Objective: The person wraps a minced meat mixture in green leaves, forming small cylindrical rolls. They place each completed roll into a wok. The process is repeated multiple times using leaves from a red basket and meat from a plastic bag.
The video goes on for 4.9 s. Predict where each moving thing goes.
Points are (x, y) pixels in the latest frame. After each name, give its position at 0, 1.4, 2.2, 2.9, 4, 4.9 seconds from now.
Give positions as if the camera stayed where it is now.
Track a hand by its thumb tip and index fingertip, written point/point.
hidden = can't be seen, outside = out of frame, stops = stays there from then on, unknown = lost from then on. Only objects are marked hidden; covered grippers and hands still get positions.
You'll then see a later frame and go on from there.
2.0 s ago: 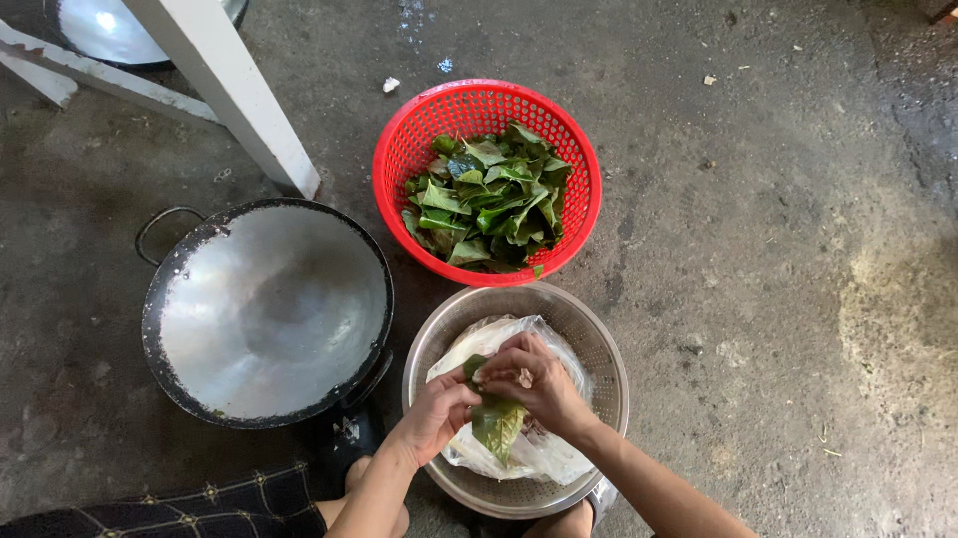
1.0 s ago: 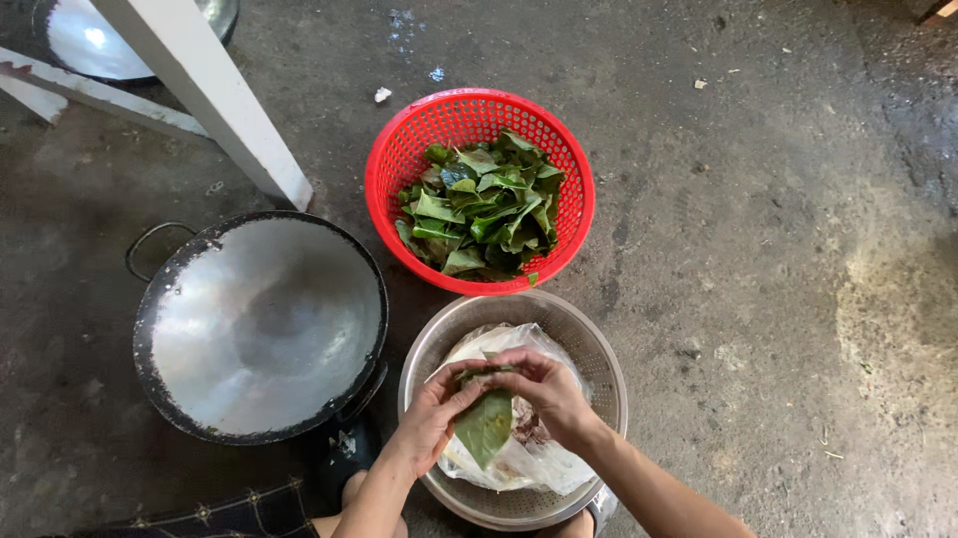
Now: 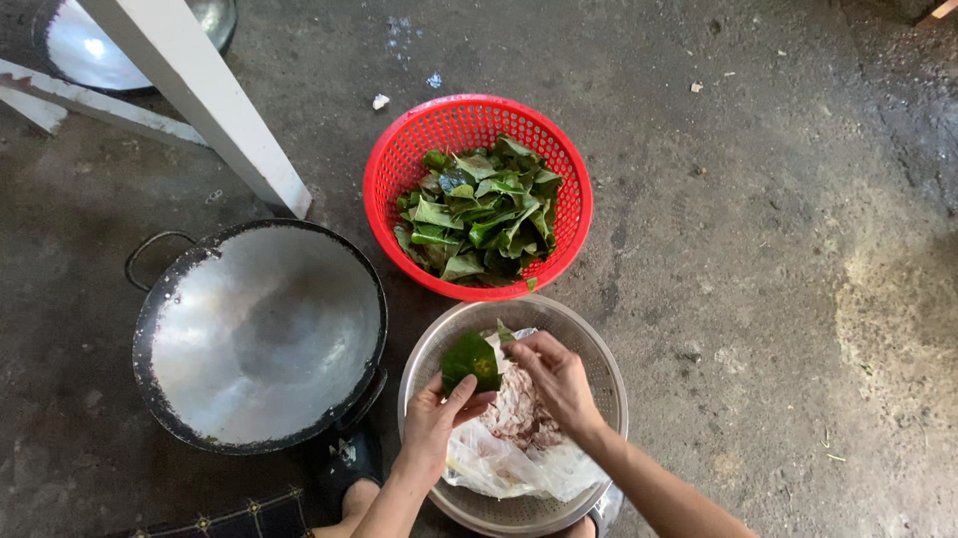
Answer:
green leaf wrap: (470, 363) (462, 371) (455, 381) (295, 337) (327, 312) (324, 318)
two-handled metal wok: (259, 335) (259, 335) (259, 335) (259, 335) (302, 306) (301, 317)
left hand: (474, 381)/(475, 370) (467, 380)/(465, 376) (474, 382)/(466, 367) (299, 342)/(293, 340) (337, 326)/(331, 313) (501, 256)/(497, 233)
right hand: (515, 352)/(506, 356) (475, 377)/(476, 373) (480, 375)/(479, 371) (379, 392)/(380, 405) (431, 301)/(435, 312) (537, 284)/(531, 286)

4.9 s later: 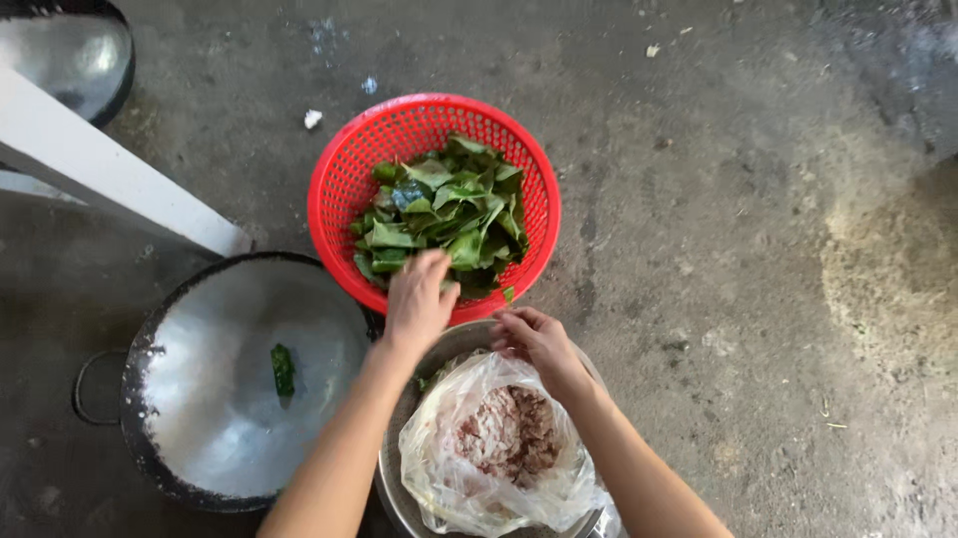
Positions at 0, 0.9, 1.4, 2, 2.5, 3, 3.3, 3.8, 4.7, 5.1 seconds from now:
green leaf wrap: hidden (440, 446) (457, 454) (455, 455) (468, 489) (459, 486) (459, 485) (458, 484) (449, 460) (463, 483)
pinch of minced meat: hidden hidden hidden (528, 453) (491, 455) (447, 458) (446, 461) (442, 461) (446, 434) (443, 455)
left hand: (459, 287)/(452, 261) (440, 439)/(427, 426) (461, 454)/(445, 433) (449, 458)/(453, 434) (465, 475)/(465, 456) (430, 447)/(454, 431) (431, 453)/(456, 432) (441, 473)/(448, 443) (437, 443)/(448, 427) (451, 479)/(459, 442)
right hand: (500, 316)/(495, 316) (513, 456)/(526, 444) (535, 467)/(538, 471) (516, 475)/(516, 465) (452, 479)/(452, 463) (459, 471)/(437, 449) (449, 465)/(446, 454) (442, 485)/(433, 448) (485, 445)/(487, 434) (448, 467)/(447, 452)

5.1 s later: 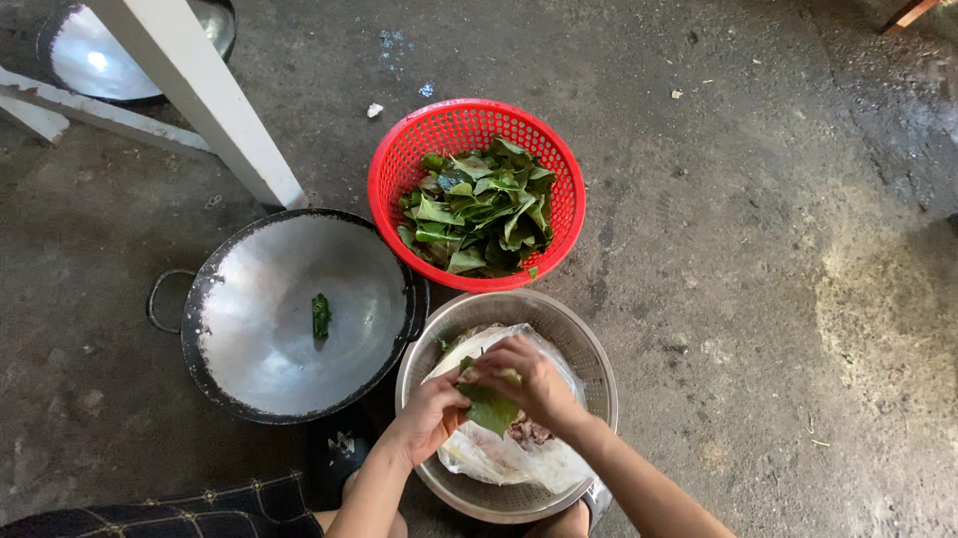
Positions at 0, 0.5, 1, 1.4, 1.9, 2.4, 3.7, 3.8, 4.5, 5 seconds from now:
green leaf wrap: (486, 400) (485, 400) (484, 404) (480, 406) (473, 407) (462, 400) (463, 397) (464, 400) stops
left hand: (473, 401)/(484, 373) (469, 380)/(483, 367) (471, 386)/(485, 367) (465, 389)/(480, 376) (467, 378)/(474, 377) (473, 384)/(468, 363) (470, 377)/(468, 362) (477, 384)/(473, 366) (469, 384)/(474, 372) (451, 370)/(468, 367)

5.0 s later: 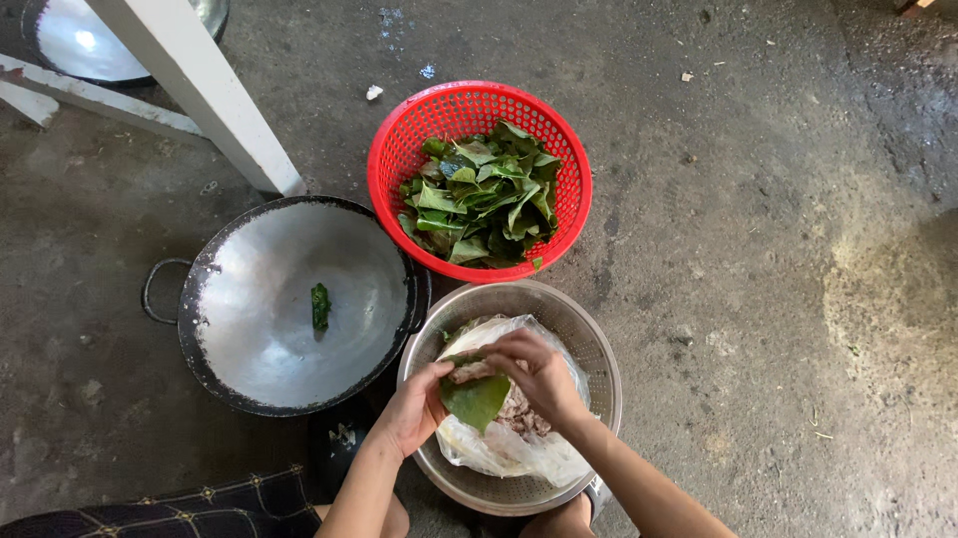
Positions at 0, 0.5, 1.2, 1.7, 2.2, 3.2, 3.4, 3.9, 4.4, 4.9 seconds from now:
green leaf wrap: (473, 393) (475, 393) (475, 356) (474, 356) (465, 354) (298, 302) (288, 309) (300, 304) (305, 314) (305, 314)
green leaf wrap: hidden hidden hidden hidden hidden hidden hidden hidden (455, 254) (494, 267)
left hand: (452, 363)/(469, 360) (464, 372)/(475, 361) (498, 377)/(484, 365) (482, 366)/(479, 352) (469, 362)/(469, 356) (300, 312)/(292, 314) (295, 312)/(286, 313) (313, 304)/(303, 310) (355, 285)/(336, 276) (459, 309)/(443, 301)
right hand: (491, 361)/(484, 353) (495, 367)/(482, 362) (492, 351)/(492, 355) (481, 357)/(484, 350) (477, 354)/(482, 353) (467, 336)/(464, 329) (473, 353)/(473, 348) (449, 323)/(449, 322) (460, 262)/(448, 252) (519, 260)/(525, 261)

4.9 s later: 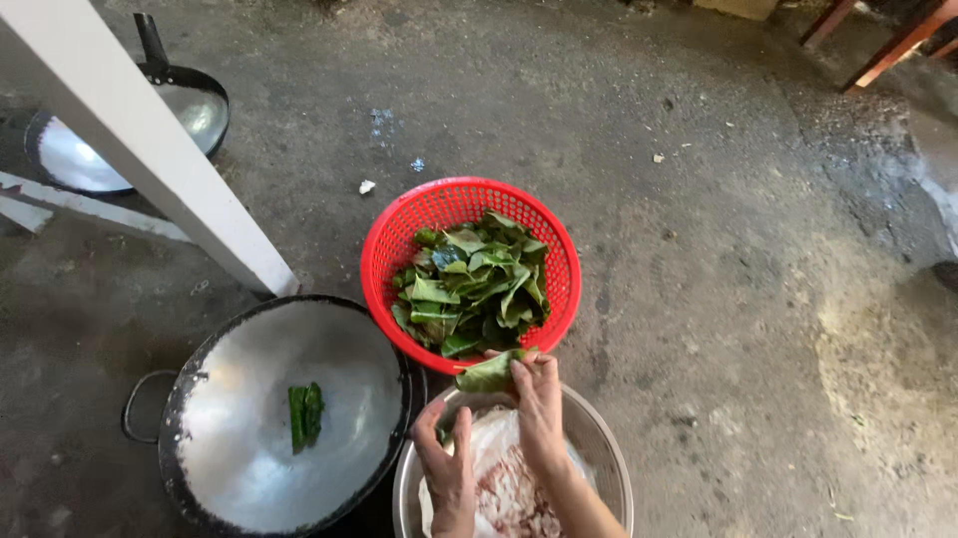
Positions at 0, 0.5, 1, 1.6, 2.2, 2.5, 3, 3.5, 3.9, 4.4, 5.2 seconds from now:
green leaf wrap: (494, 372) (484, 455) (448, 475) (476, 494) (466, 480) (465, 480) (484, 502) (488, 492) (485, 496) (479, 480) (456, 467)
pinch of minced meat: hidden hidden hidden hidden hidden (546, 501) (513, 490) (474, 477) (473, 469) (479, 465) (450, 460)
left hand: (460, 414)/(442, 404) (459, 452)/(437, 446) (425, 464)/(416, 481) (498, 496)/(467, 470) (475, 496)/(457, 467) (464, 496)/(432, 462) (480, 492)/(484, 494) (466, 480)/(476, 461) (465, 472)/(478, 459) (451, 461)/(463, 448) (424, 459)/(440, 446)
right hand: (519, 363)/(524, 364) (508, 454)/(516, 453) (519, 454)/(507, 453) (527, 537)/(528, 533) outside (548, 509)/(535, 501) (483, 485)/(474, 474) (492, 485)/(483, 474) (496, 493)/(477, 468) (487, 471)/(489, 436) (509, 481)/(501, 479)

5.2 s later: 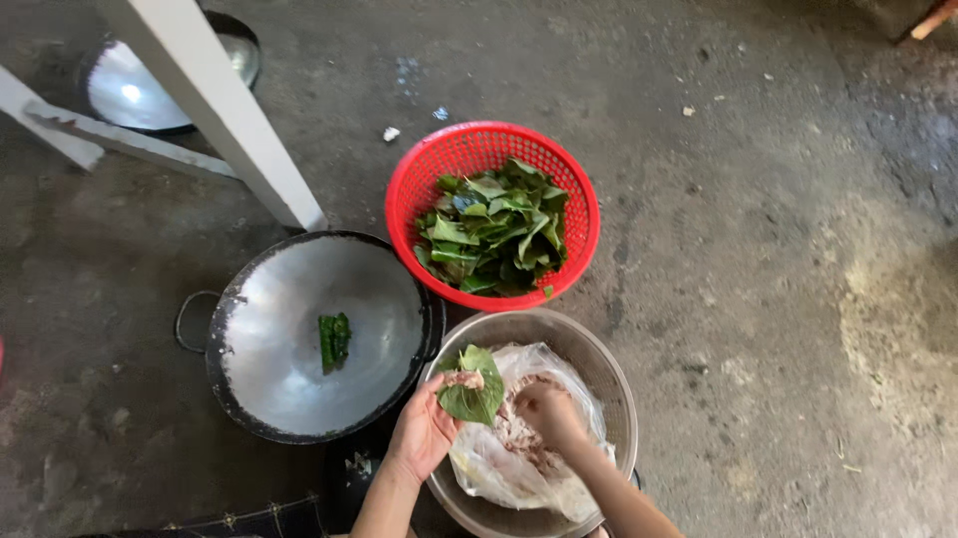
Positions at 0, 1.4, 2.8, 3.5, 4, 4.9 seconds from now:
green leaf wrap: (470, 386) (484, 400) (490, 397) (490, 401) (481, 399) (481, 405)
pinch of minced meat: (465, 380) hidden (487, 385) (487, 390) (480, 389) (478, 396)
left hand: (441, 376)/(457, 368) (467, 380)/(476, 368) (469, 383)/(481, 370) (466, 399)/(468, 396) (460, 391)/(480, 384) (460, 393)/(468, 391)
right hand: (520, 408)/(512, 406) (485, 395)/(476, 368) (501, 389)/(501, 368) (557, 447)/(555, 413) (559, 429)/(550, 419) (536, 442)/(533, 429)

